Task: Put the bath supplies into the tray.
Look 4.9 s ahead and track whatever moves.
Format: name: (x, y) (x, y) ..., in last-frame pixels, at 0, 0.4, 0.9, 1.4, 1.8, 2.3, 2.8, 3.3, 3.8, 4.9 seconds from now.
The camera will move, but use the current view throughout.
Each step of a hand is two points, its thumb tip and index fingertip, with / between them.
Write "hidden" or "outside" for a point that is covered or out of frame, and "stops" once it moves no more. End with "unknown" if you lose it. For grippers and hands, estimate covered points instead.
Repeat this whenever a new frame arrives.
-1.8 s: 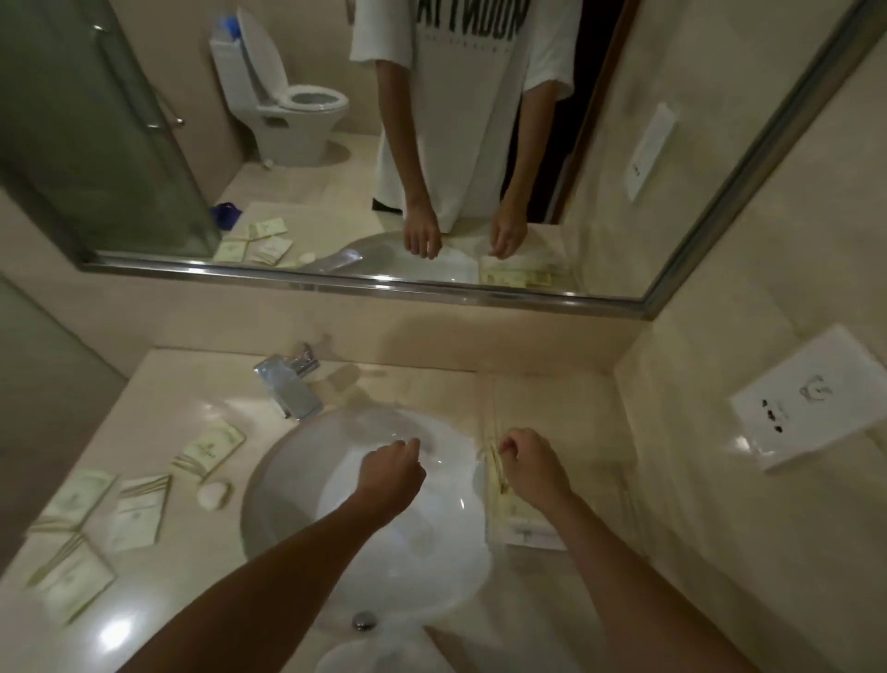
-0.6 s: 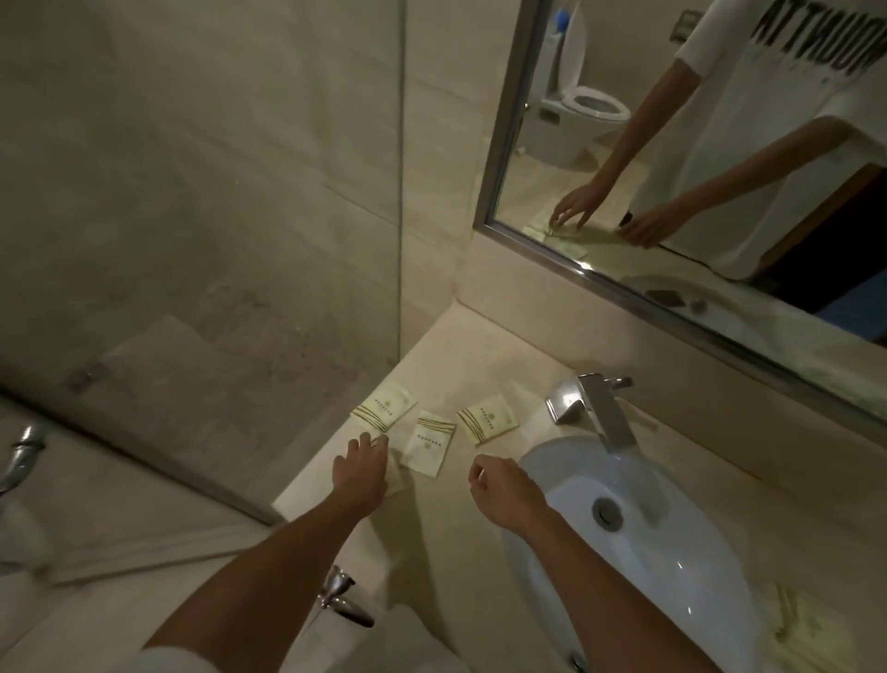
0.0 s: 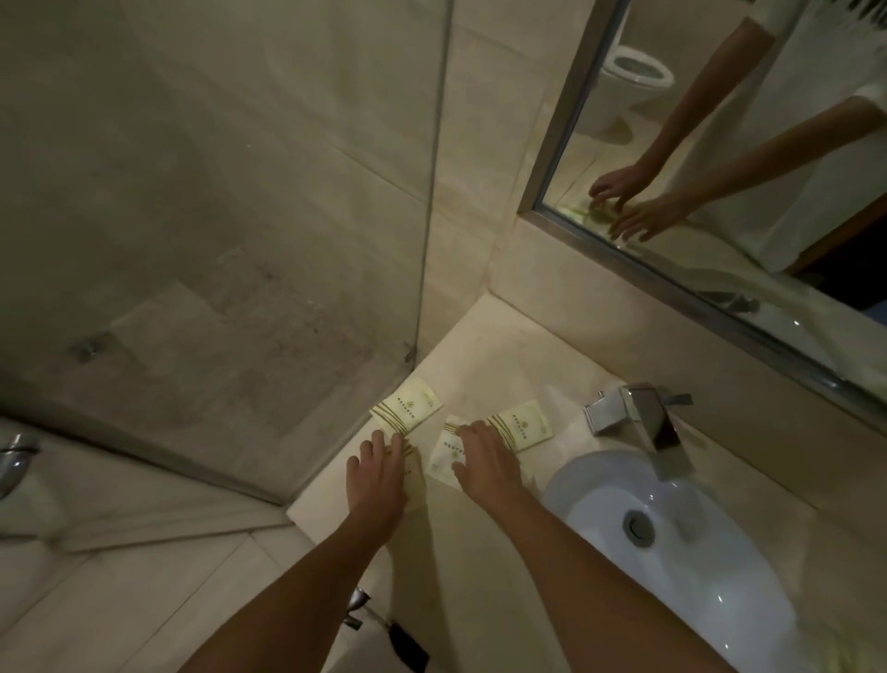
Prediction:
pale yellow striped sachet: (409, 473) (406, 476) (420, 486) (550, 530) (767, 649) outside outside outside outside outside
whitish striped sachet: (449, 455) (449, 460) (505, 448) (641, 538) (829, 663) outside outside outside hidden hidden
left hand: (402, 484)/(395, 429) (402, 490)/(395, 427) (420, 490)/(405, 462) (572, 545)/(533, 515) (765, 650)/(767, 645) outside outside outside outside outside
right hand: (456, 459)/(459, 431) (451, 460)/(462, 422) (489, 452)/(511, 451) (651, 537)/(670, 547) outside outside outside outside outside outside

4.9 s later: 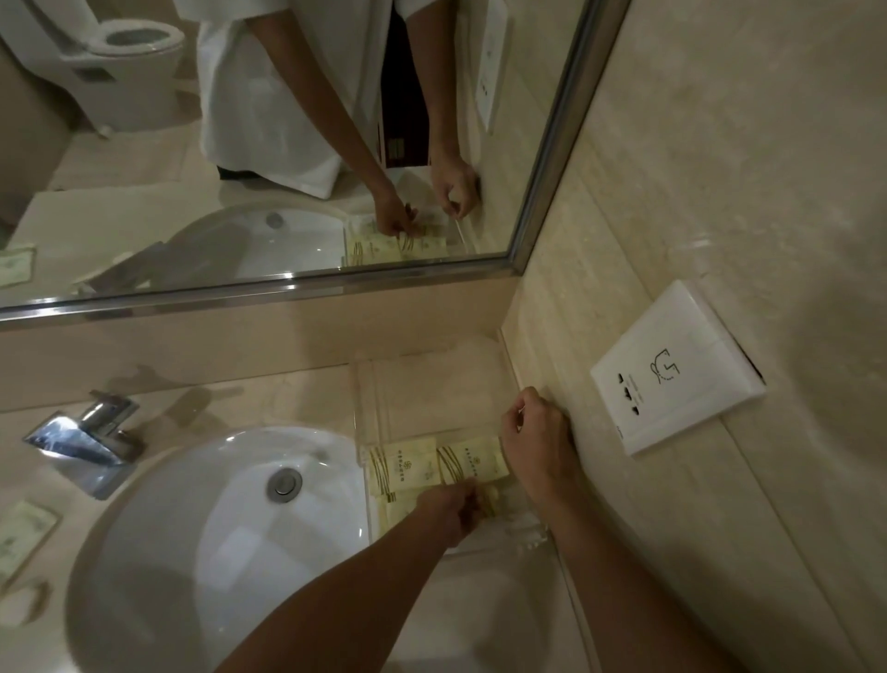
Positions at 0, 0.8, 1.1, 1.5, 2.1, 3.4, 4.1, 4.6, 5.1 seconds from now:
pale yellow striped sachet: (19, 538) (19, 538) (19, 538) (19, 538) (19, 538) (19, 538) (15, 549) outside (4, 505)
left hand: (479, 483)/(479, 489) (472, 470)/(478, 487) (459, 458)/(482, 489) (456, 459)/(478, 483) (425, 462)/(426, 472) outside outside outside outside
right hand: (516, 410)/(517, 414) (509, 411)/(510, 415) (505, 413)/(508, 415) (504, 412)/(506, 413) (476, 427)/(472, 427) outside outside outside outside

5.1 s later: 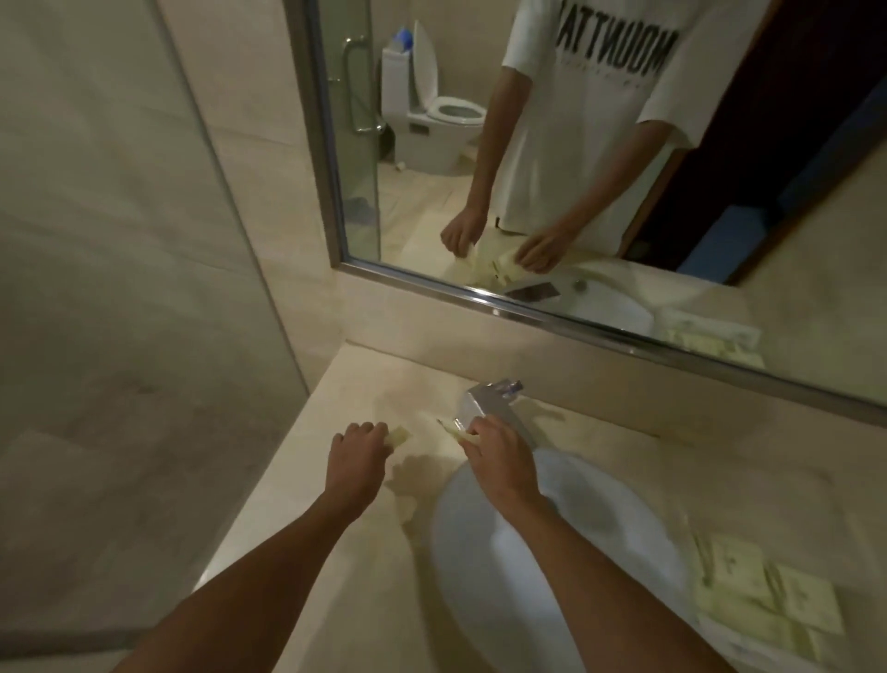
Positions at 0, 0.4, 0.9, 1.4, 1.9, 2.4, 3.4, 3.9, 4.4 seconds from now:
pale yellow striped sachet: (396, 437) (485, 467) (606, 507) (739, 551) (729, 559) (747, 568) (818, 602) (815, 597) (808, 592)
pale yellow striped sachet: (459, 434) (616, 484) (790, 576) (826, 612) (798, 597) (798, 596) hidden hidden hidden
left hand: (388, 447)/(384, 442) (525, 493)/(526, 479) (670, 546)/(658, 524) (736, 555)/(729, 525) (752, 566)/(743, 524) (762, 574)/(751, 545) (838, 658)/(823, 620) (834, 628)/(811, 600) (809, 617)/(803, 597)
right hand: (462, 436)/(469, 438) (627, 497)/(635, 505) (806, 600)/(806, 582) (848, 623)/(858, 622) (831, 621)/(836, 613) (845, 625)/(863, 621) outside outside outside

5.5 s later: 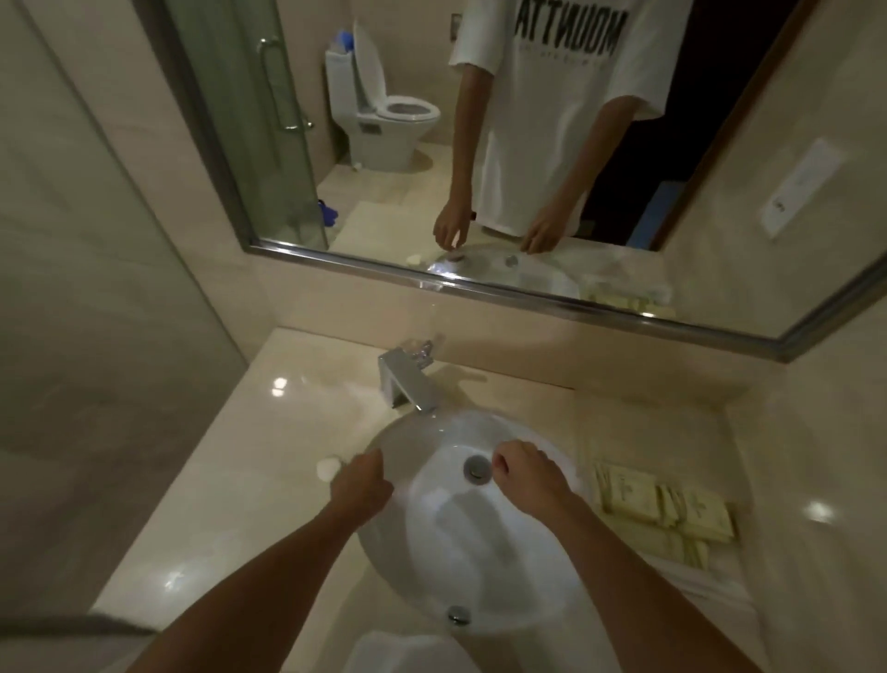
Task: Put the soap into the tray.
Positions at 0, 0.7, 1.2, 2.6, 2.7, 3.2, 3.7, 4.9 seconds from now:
small round white soap: (328, 469) (321, 470) (351, 470) (728, 557) (725, 556) (720, 555) (716, 555) hidden
left hand: (383, 484)/(379, 472) (267, 491)/(260, 474) (290, 484)/(285, 470) (605, 537)/(604, 524) (605, 538)/(606, 527) (613, 541)/(616, 528) (609, 544)/(609, 536) (649, 565)/(649, 504)
right hand: (500, 455)/(503, 468) (319, 480)/(313, 447) (350, 477)/(343, 456) (724, 559)/(731, 540) (723, 561)/(730, 540) (715, 561)/(723, 542) (706, 563)/(712, 548) (672, 537)/(684, 500)

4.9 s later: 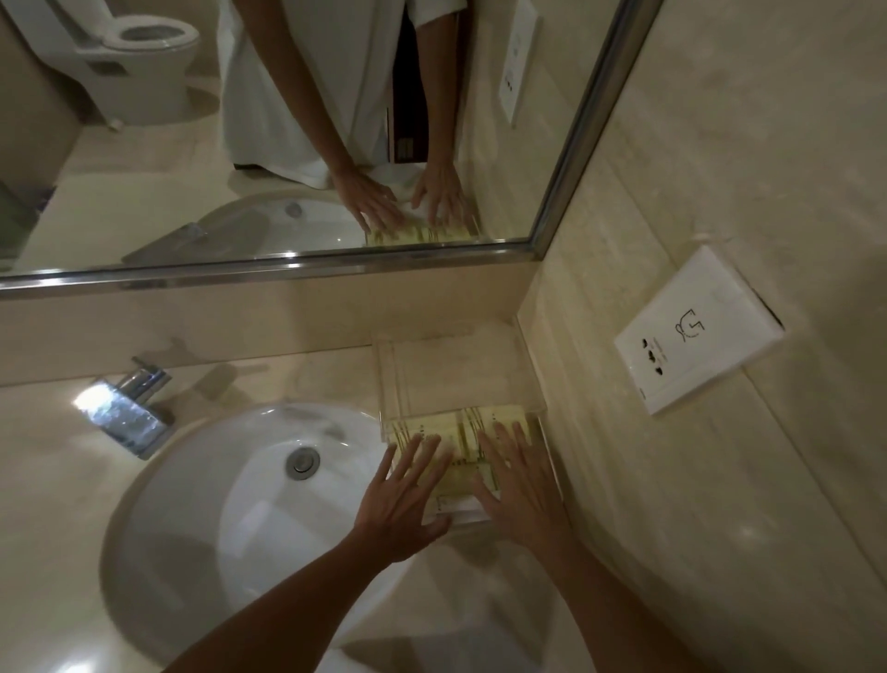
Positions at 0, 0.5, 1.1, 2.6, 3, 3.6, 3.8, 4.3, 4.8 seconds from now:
clear plastic tray: (468, 469) (468, 469) (468, 469) (468, 469) (468, 469) (471, 469) (471, 468) (467, 452) (464, 431)
left hand: (454, 514)/(448, 449) (438, 502)/(431, 451) (448, 521)/(455, 478) (433, 492)/(442, 453) (445, 549)/(457, 490) (434, 559)/(443, 468) (433, 557)/(443, 468) (431, 533)/(440, 450) (410, 506)/(430, 437)
right hand: (473, 475)/(482, 431) (493, 474)/(507, 427) (479, 516)/(480, 472) (477, 438)/(501, 432) (476, 542)/(492, 479) (486, 539)/(485, 452) (489, 539)/(483, 455) (488, 509)/(493, 434) (478, 487)/(482, 415)

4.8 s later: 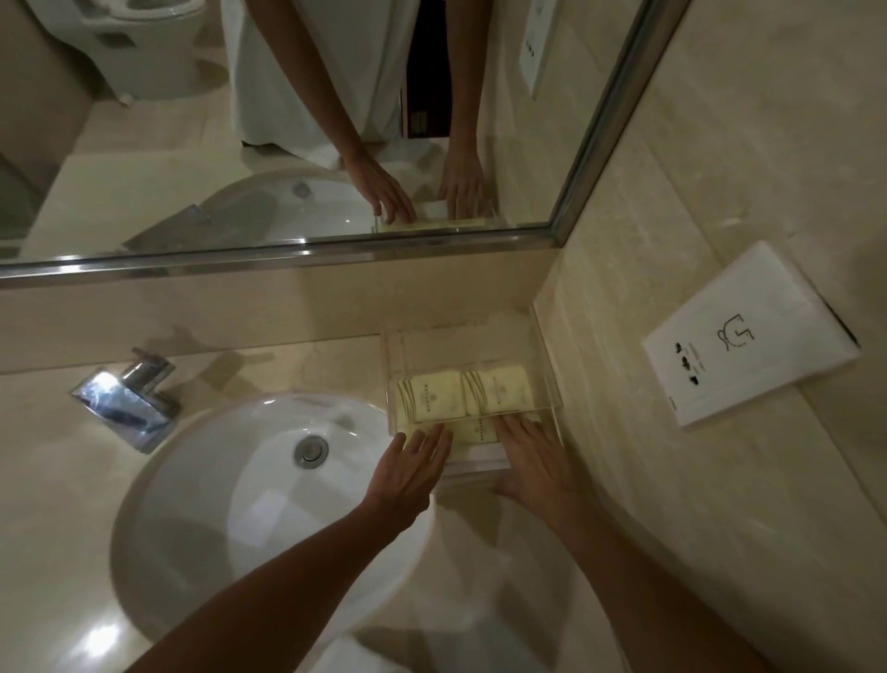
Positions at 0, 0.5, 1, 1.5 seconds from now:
clear plastic tray: (474, 426) (475, 421) (473, 414) (471, 402)
left hand: (417, 504)/(439, 433) (433, 510)/(448, 439) (438, 486)/(448, 425) (426, 490)/(432, 437)
right hand: (488, 485)/(494, 411) (483, 476)/(491, 407) (481, 476)/(486, 406) (496, 465)/(497, 417)

